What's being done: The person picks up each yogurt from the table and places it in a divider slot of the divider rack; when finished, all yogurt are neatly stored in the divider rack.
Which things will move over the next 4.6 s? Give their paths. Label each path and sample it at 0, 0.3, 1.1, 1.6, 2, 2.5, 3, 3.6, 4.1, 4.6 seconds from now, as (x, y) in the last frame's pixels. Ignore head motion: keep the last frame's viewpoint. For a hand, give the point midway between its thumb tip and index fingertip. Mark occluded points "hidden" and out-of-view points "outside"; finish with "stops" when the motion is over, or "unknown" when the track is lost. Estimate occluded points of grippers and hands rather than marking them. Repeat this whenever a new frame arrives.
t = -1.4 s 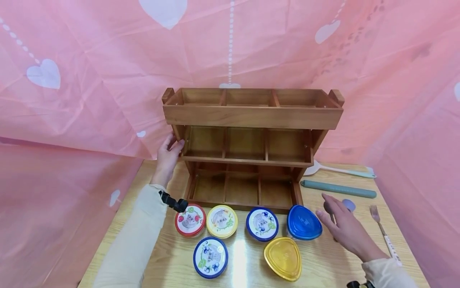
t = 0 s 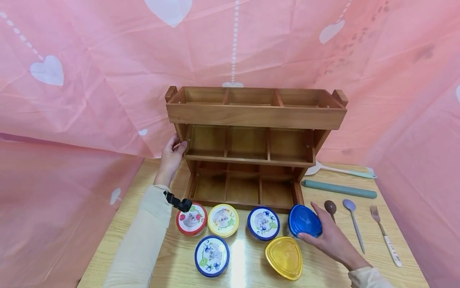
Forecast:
blue-lidded triangular yogurt cup: (305, 222) (304, 223) (304, 222) (304, 222) (303, 222) (304, 222) (304, 222) (305, 206) (300, 195) (291, 188)

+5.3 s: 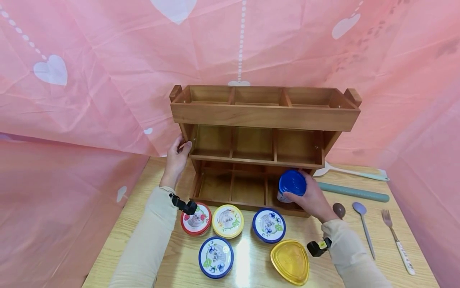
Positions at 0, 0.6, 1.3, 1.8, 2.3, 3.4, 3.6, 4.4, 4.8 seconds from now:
right hand: (300, 181) (297, 180) (295, 178) (295, 177) (299, 177) (317, 204) (319, 209) (303, 239) (298, 248)

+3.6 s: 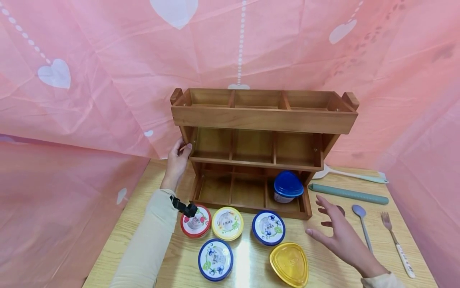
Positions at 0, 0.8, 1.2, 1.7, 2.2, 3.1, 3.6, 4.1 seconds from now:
yellow-lidded triangular yogurt cup: (290, 265) (290, 265) (290, 265) (290, 265) (290, 264) (288, 265) (291, 262) (290, 246)
right hand: (318, 211) (302, 241) (298, 249) (295, 255) (294, 258) (292, 260) (295, 258) (295, 243)

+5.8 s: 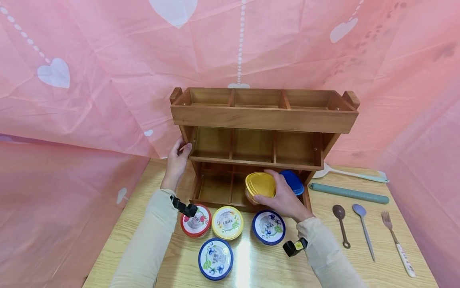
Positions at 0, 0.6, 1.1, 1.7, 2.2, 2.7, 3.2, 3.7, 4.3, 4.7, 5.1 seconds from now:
yellow-lidded triangular yogurt cup: (260, 186) (253, 183) stops
right hand: (267, 184) (260, 181) (258, 182) (256, 180) (255, 179) (256, 178) (266, 188) (277, 203) (284, 223) (285, 227) (283, 228)

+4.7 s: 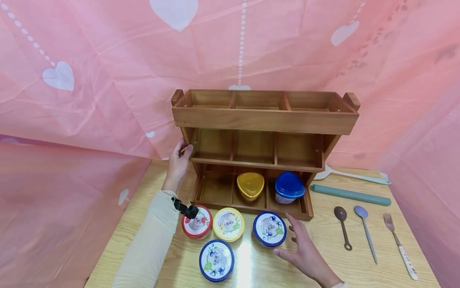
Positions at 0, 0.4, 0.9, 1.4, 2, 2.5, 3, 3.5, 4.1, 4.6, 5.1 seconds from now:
round blue-rimmed yogurt cup: (270, 229) (270, 229) (270, 229) (270, 229) (270, 229) (270, 224) (259, 218) (241, 208) (228, 196) (223, 188) (213, 181)
right hand: (286, 229) (284, 230) (281, 229) (280, 229) (280, 229) (279, 226) (270, 220) (253, 209) (239, 198) (233, 190) (224, 183)

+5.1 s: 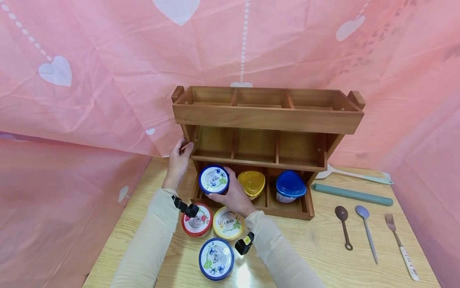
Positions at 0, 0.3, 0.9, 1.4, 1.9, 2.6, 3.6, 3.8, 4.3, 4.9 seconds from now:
right hand: (225, 181) (221, 180) (223, 182) (223, 182) (223, 180) (218, 176) (226, 198) (230, 204) (240, 214) (246, 222)

